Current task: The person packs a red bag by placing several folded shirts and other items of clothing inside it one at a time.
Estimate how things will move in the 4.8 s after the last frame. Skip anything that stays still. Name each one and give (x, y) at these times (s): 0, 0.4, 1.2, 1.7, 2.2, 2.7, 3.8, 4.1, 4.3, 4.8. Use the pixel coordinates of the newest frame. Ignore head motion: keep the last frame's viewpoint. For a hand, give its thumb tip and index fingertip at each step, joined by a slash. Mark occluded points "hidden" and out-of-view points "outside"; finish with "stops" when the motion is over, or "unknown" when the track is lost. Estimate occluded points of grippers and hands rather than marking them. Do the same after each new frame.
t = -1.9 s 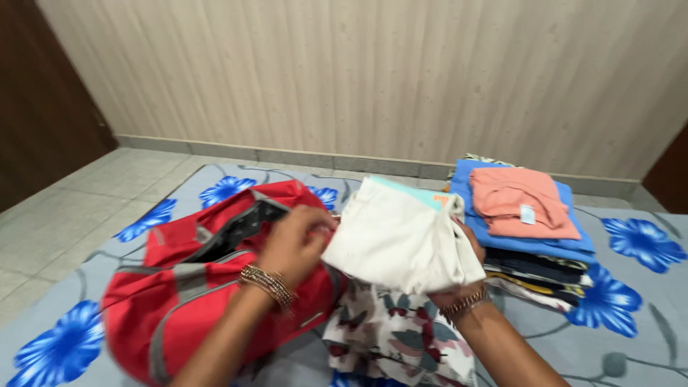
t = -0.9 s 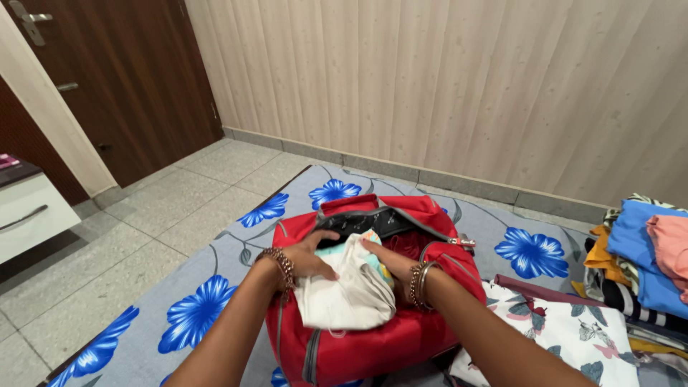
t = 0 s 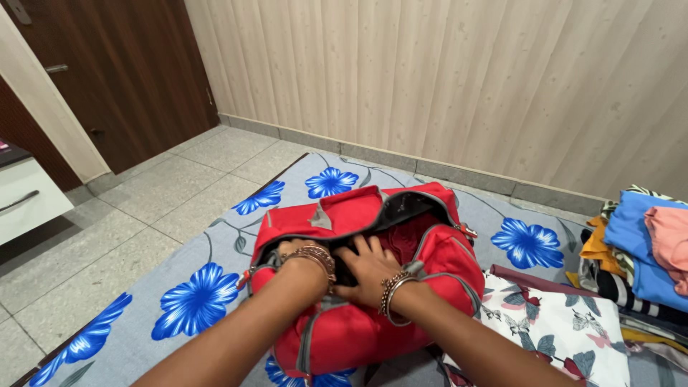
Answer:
red duffel bag: (365, 282) (349, 273) (318, 272) (318, 272) (318, 272) (318, 272) (372, 276) (366, 275) stops
butterfly-print garment: (548, 333) (548, 333) (545, 355) (546, 331) (605, 341) (404, 287) (341, 237) (334, 254) (331, 261) (332, 262)
left hand: (325, 291)/(316, 266) (418, 257)/(417, 245) outside/(585, 368) (536, 348)/(535, 322) (535, 263)/(553, 274) (346, 237)/(350, 208) (304, 209)/(304, 194) (290, 242)/(294, 239) (311, 257)/(272, 279) (316, 271)/(312, 265)
right hand: (338, 295)/(338, 250) (434, 268)/(426, 252) (575, 375)/(604, 351) (608, 316)/(601, 318) (601, 279)/(550, 280) (398, 226)/(397, 223) (347, 210)/(351, 184) (313, 248)/(313, 235) (312, 263)/(317, 239) (345, 296)/(328, 250)

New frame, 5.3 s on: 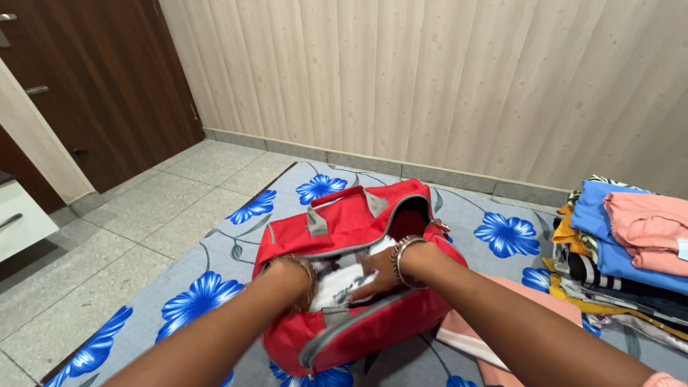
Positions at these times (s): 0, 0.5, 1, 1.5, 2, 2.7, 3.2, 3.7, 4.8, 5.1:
red duffel bag: (355, 279) (345, 279) (351, 281) (369, 276) (369, 276) (369, 276) (369, 276) (369, 276) (357, 270) (354, 262)
butterfly-print garment: (344, 279) (335, 279) (362, 269) (362, 269) (362, 269) (362, 269) hidden hidden hidden hidden
pink garment with white stripes: (511, 328) (511, 328) (511, 328) (511, 328) (529, 343) (616, 311) (377, 288) (360, 273) (341, 270) (334, 265)
left hand: (302, 302)/(307, 288) (301, 298)/(296, 286) (317, 283)/(309, 271) (504, 283)/(506, 277) (511, 334)/(509, 280) (543, 262)/(526, 240) (347, 258)/(351, 263) (332, 233)/(340, 227) (327, 241)/(323, 226) (321, 288)/(314, 249)
right hand: (359, 296)/(371, 273) (362, 274)/(347, 249) (395, 268)/(388, 258) (526, 307)/(534, 299) (529, 352)/(555, 328) (577, 266)/(550, 256) (413, 227)/(399, 230) (332, 326)/(345, 265) (356, 276)/(329, 263) (348, 285)/(323, 243)

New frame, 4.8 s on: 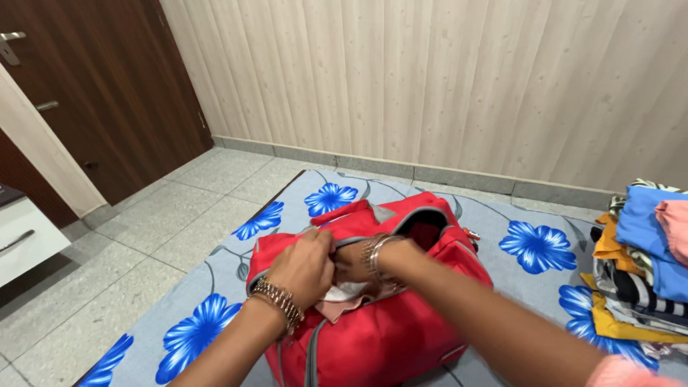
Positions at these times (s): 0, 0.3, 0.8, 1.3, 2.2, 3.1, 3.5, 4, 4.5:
red duffel bag: (368, 296) (362, 283) stops
pink garment with white stripes: (349, 296) (342, 290) (339, 293) hidden hidden hidden (447, 300) hidden hidden
coral and blue folded shirts: (664, 234) (664, 234) (664, 234) (664, 234) (656, 257) outside outside (506, 204) (373, 287)
left hand: (333, 262)/(329, 244) (329, 311)/(321, 266) (310, 320)/(303, 292) (494, 263)/(487, 236) outside outside outside (491, 188)/(489, 182) (341, 270)/(340, 288)
right hand: (368, 298)/(338, 282) (358, 311)/(330, 261) (362, 315)/(338, 277) (554, 288)/(524, 258) outside outside outside (522, 190)/(500, 193) (420, 219)/(403, 234)

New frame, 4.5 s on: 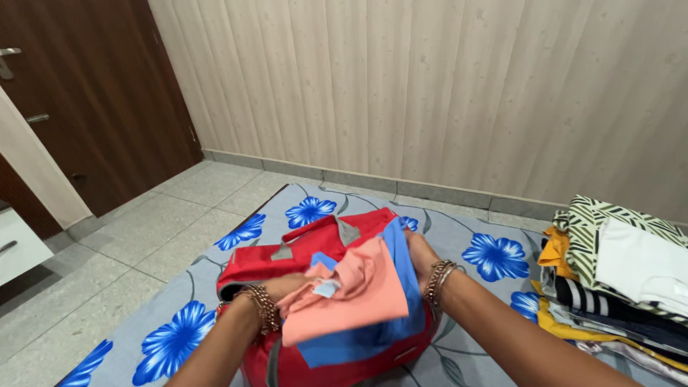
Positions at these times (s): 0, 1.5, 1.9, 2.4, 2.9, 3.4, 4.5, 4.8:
red duffel bag: (328, 296) (332, 310) (333, 313) (333, 313) (333, 313) (337, 306) (429, 293) (429, 293)
coral and blue folded shirts: (349, 296) (323, 301) (332, 298) (319, 307) (328, 284) (322, 275) stops
left hand: (321, 280)/(319, 297) (287, 318)/(266, 334) (295, 298)/(295, 275) (287, 314)/(285, 306) (298, 288)/(295, 288) (316, 205)/(320, 202) (570, 265)/(571, 262) (615, 282)/(610, 261)
right hand: (389, 233)/(373, 246) (310, 301)/(322, 294) (315, 311)/(311, 287) (325, 341)/(316, 281) (353, 311)/(347, 282) (418, 303)/(403, 287) (654, 285)/(632, 271) (658, 311)/(666, 295)

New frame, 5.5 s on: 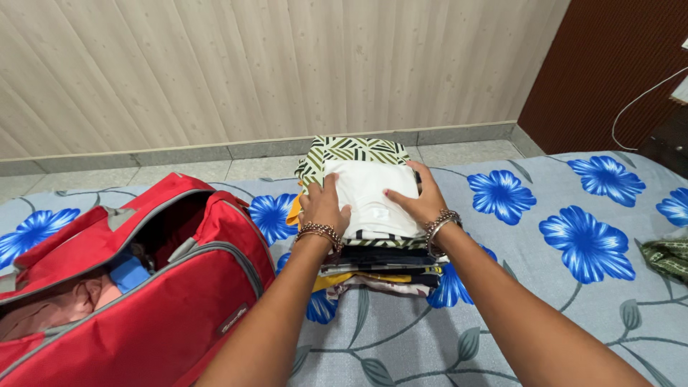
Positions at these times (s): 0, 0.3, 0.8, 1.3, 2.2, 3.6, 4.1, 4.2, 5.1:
white folded shirt: (371, 197) (361, 195) (271, 157) (110, 267) (34, 291) (22, 306) (24, 294) (30, 309) (30, 309)
left hand: (349, 212)/(332, 176) (349, 202)/(314, 174) (249, 147)/(296, 141) (106, 231)/(131, 225) (30, 269)/(45, 256) (78, 370)/(92, 262) (103, 343)/(110, 263) (107, 331)/(108, 288) (372, 249)/(377, 197)
right hand: (385, 194)/(405, 166) (381, 191)/(379, 167) (272, 130)/(237, 87) (155, 200)/(142, 200) (76, 305)/(63, 268) (83, 355)/(104, 271) (131, 324)/(130, 279) (115, 329)/(119, 286) (394, 224)/(390, 207)

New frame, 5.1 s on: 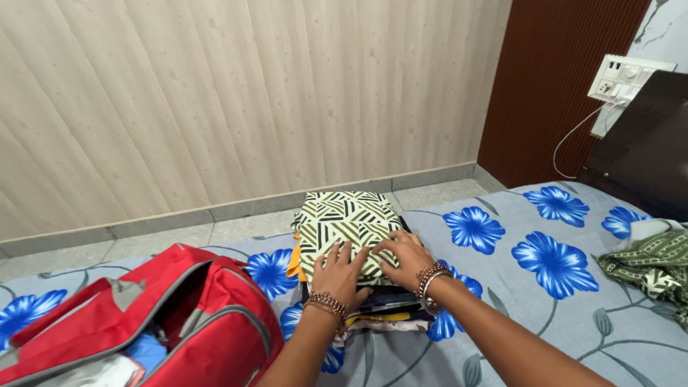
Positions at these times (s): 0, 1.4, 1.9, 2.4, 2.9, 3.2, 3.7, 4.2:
red duffel bag: (145, 328) (145, 328) (145, 328) outside (145, 386) outside outside (149, 372)
green geometric-print garment: (353, 231) (321, 208) (198, 298) (194, 300) (153, 322) (139, 335) (143, 326) (127, 336)
left hand: (367, 292)/(366, 245) (280, 225)/(288, 199) (126, 323)/(148, 315) (32, 350)/(62, 322) (26, 351)/(37, 316) outside outside outside/(129, 308)
right hand: (383, 267)/(377, 252) (319, 227)/(318, 193) outside/(129, 300) (105, 360)/(113, 304) outside outside/(110, 351) outside/(92, 350) (165, 304)/(213, 300)

